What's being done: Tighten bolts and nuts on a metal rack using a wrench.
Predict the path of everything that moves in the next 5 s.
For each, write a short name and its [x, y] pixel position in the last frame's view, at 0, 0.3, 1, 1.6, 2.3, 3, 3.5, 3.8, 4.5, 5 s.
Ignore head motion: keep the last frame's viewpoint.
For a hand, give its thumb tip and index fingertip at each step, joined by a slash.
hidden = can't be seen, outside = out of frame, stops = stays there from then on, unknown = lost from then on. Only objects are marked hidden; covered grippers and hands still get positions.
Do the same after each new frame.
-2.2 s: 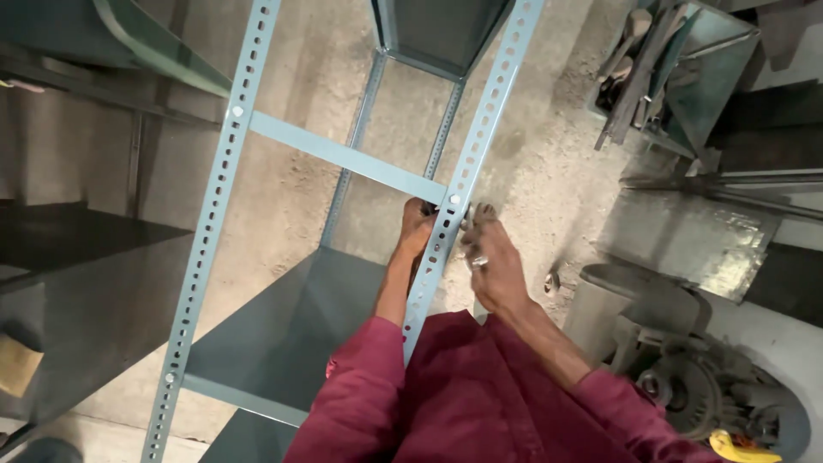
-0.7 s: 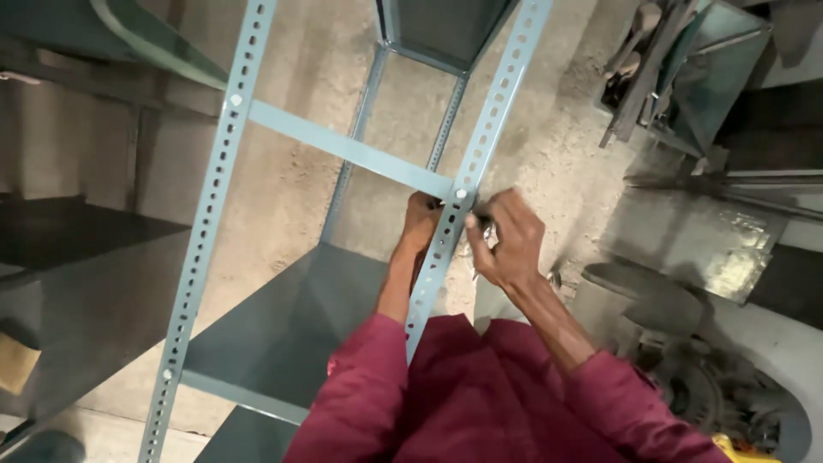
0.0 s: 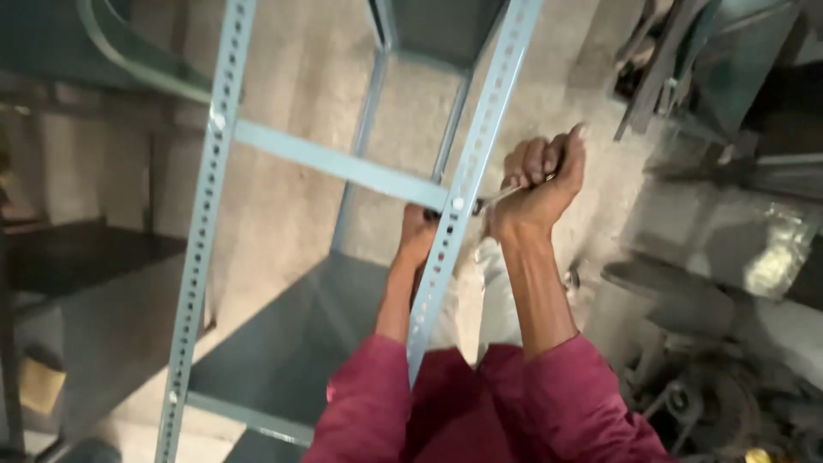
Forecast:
silver open-ended wrench: [514, 189] [518, 212] [516, 200] [529, 92] [510, 194] [520, 179] [522, 195] [503, 218] [509, 220] [516, 174]
steel spanner: [431, 215] [439, 205] [436, 216] [448, 188] [442, 208] [444, 201] [438, 219] [445, 209] [448, 209] [450, 223]
left hand: [455, 221]/[452, 212] [469, 201]/[469, 196] [461, 217]/[460, 212] [473, 205]/[469, 197] [464, 207]/[465, 201] [469, 205]/[470, 199] [462, 214]/[461, 210] [470, 207]/[469, 201] [473, 211]/[473, 199] [468, 209]/[461, 192]
right hand: [584, 138]/[559, 174] [537, 171]/[517, 209] [558, 148]/[544, 190] [539, 61]/[586, 53] [587, 138]/[549, 161] [550, 111]/[542, 139] [574, 121]/[550, 145] [534, 172]/[518, 194] [556, 158]/[540, 194] [545, 100]/[538, 120]

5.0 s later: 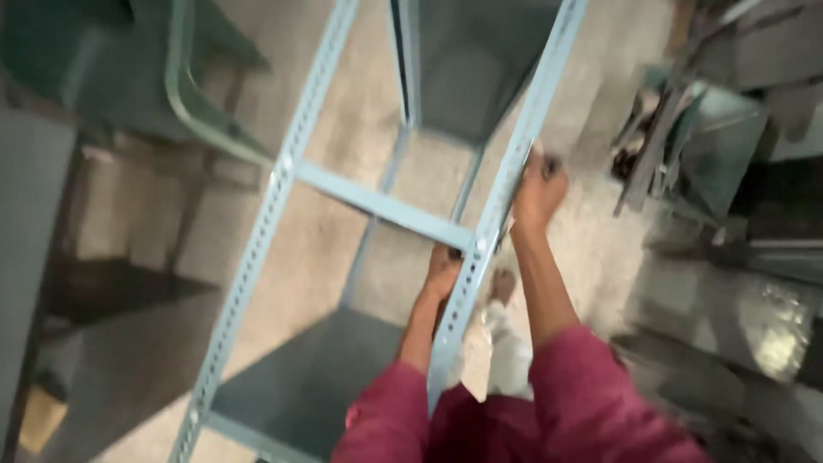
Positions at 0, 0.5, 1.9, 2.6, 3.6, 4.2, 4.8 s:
silver open-ended wrench: [517, 206] [530, 234] [513, 148] [530, 231] [525, 231] [526, 213] [513, 176]
steel spanner: [454, 255] [457, 241] [453, 222] [459, 232] [452, 244] [468, 224] [431, 229]
left hand: [471, 242]/[465, 226] [480, 241]/[479, 233] [477, 241]/[466, 224] [482, 239]/[480, 227] [474, 245]/[468, 232] [496, 230]/[497, 222] [458, 258]/[454, 251]
right hand: [542, 142]/[536, 159] [592, 184]/[571, 217] [529, 121]/[534, 137] [591, 201]/[572, 233] [593, 183]/[569, 212] [560, 179]/[541, 204] [500, 192]/[499, 196]

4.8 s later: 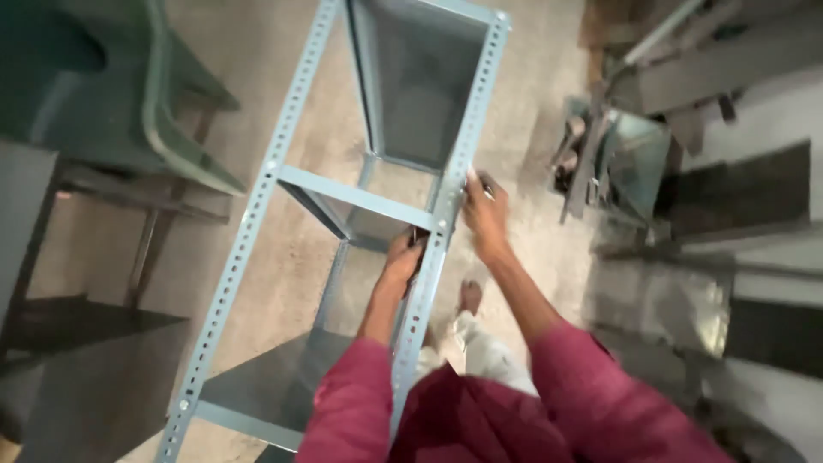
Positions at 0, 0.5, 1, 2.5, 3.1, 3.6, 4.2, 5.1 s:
silver open-ended wrench: [484, 190] [536, 333] [461, 255] [432, 259] [437, 274] [409, 320] [420, 250] [422, 249]
steel spanner: [414, 238] [268, 329] [352, 284] [364, 267] [369, 261] [377, 252] [369, 253] [370, 251]
left hand: [435, 263]/[432, 259] [290, 319]/[300, 320] [367, 269]/[363, 267] [378, 264]/[374, 266] [380, 257]/[369, 251] [382, 251]/[377, 249] stops
right hand: [473, 201]/[472, 207] [529, 333]/[529, 330] [470, 236]/[469, 247] [433, 269]/[455, 275] [446, 280]/[444, 286] [405, 301]/[413, 320] [421, 255]/[427, 242] [422, 252]/[445, 240]

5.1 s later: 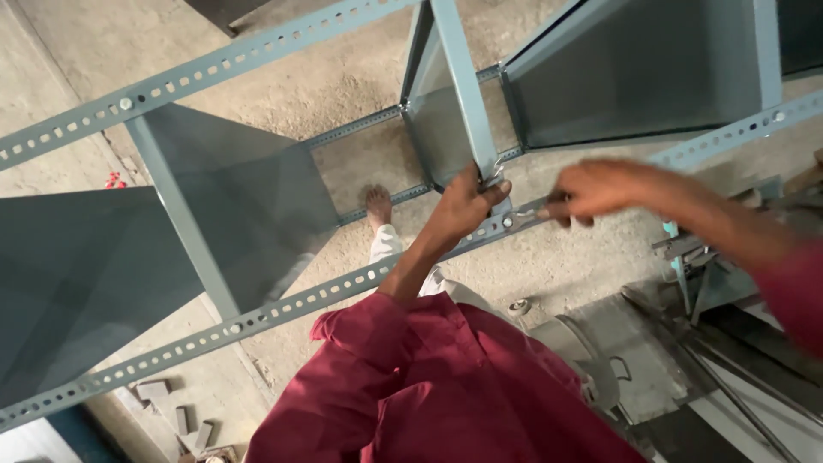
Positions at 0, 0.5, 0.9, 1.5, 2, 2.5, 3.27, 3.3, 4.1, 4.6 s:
silver open-ended wrench: [540, 213] [511, 249] [531, 248] [494, 256] [490, 252] [541, 247] [523, 249] [530, 245] [524, 234] [530, 238]
steel spanner: [492, 179] [490, 171] [488, 178] [497, 180] [489, 178] [491, 174] [493, 176] [494, 176] [491, 160] [493, 172]
right hand: [543, 219]/[568, 221] [512, 256]/[512, 276] [539, 256]/[530, 265] [495, 258]/[474, 269] [499, 261]/[478, 276] [547, 245]/[549, 271] [522, 259]/[513, 272] [531, 252]/[523, 265] [524, 241]/[520, 260] [530, 235]/[526, 264]

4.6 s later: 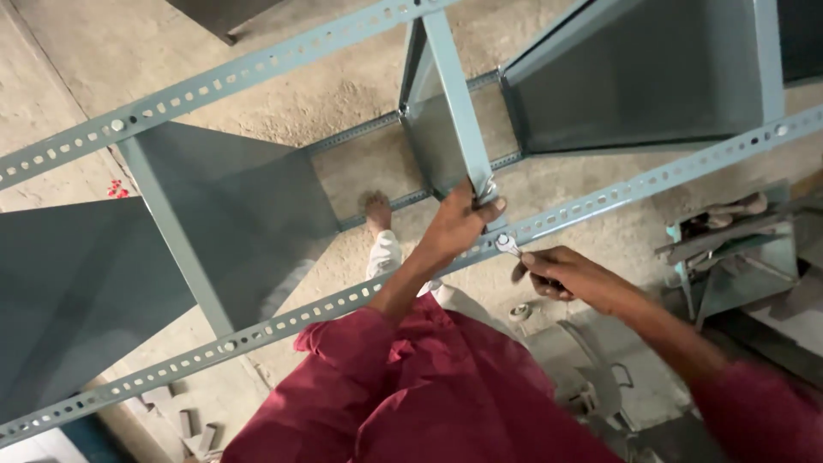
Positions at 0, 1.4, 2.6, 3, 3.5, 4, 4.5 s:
silver open-ended wrench: [525, 260] [494, 274] [540, 234] [520, 263] [529, 242] [515, 271] [519, 276]
right hand: [524, 256]/[521, 285] [499, 268]/[481, 288] [536, 247]/[527, 276] [525, 263]/[538, 297] [526, 246]/[554, 267] [525, 271]/[522, 300] [503, 285]/[481, 287]

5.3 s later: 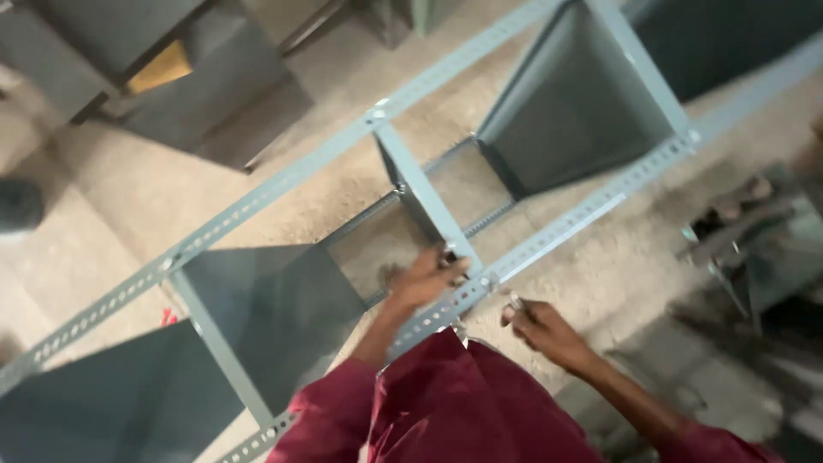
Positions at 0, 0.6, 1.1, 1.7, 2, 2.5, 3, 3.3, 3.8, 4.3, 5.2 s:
silver open-ended wrench: [519, 306] [571, 377] [601, 382] [535, 299] [547, 302] [560, 250] [546, 301] [555, 241] [541, 305] [579, 296] [557, 317]
steel spanner: [449, 257] [447, 242] [456, 237] [474, 251] [481, 249] [480, 248] [488, 254] [485, 240] [490, 256] [483, 259] [493, 262]
left hand: [464, 263]/[459, 260] [473, 267]/[467, 264] [493, 267]/[490, 264] [503, 266]/[500, 263] [509, 267]/[503, 262] [505, 267]/[502, 266] [517, 273]/[515, 266] [510, 273]/[508, 268] [520, 273]/[518, 269] [511, 278]/[505, 271] [523, 280]/[520, 278]
right hand: [510, 316]/[510, 323] [576, 392]/[572, 376] [593, 362]/[585, 351] [533, 313]/[533, 294] [543, 322]/[542, 301] [552, 254]/[548, 262] [541, 311]/[541, 300] [546, 258]/[542, 265] [529, 316]/[530, 309] [600, 300]/[580, 300] [560, 315]/[546, 312]

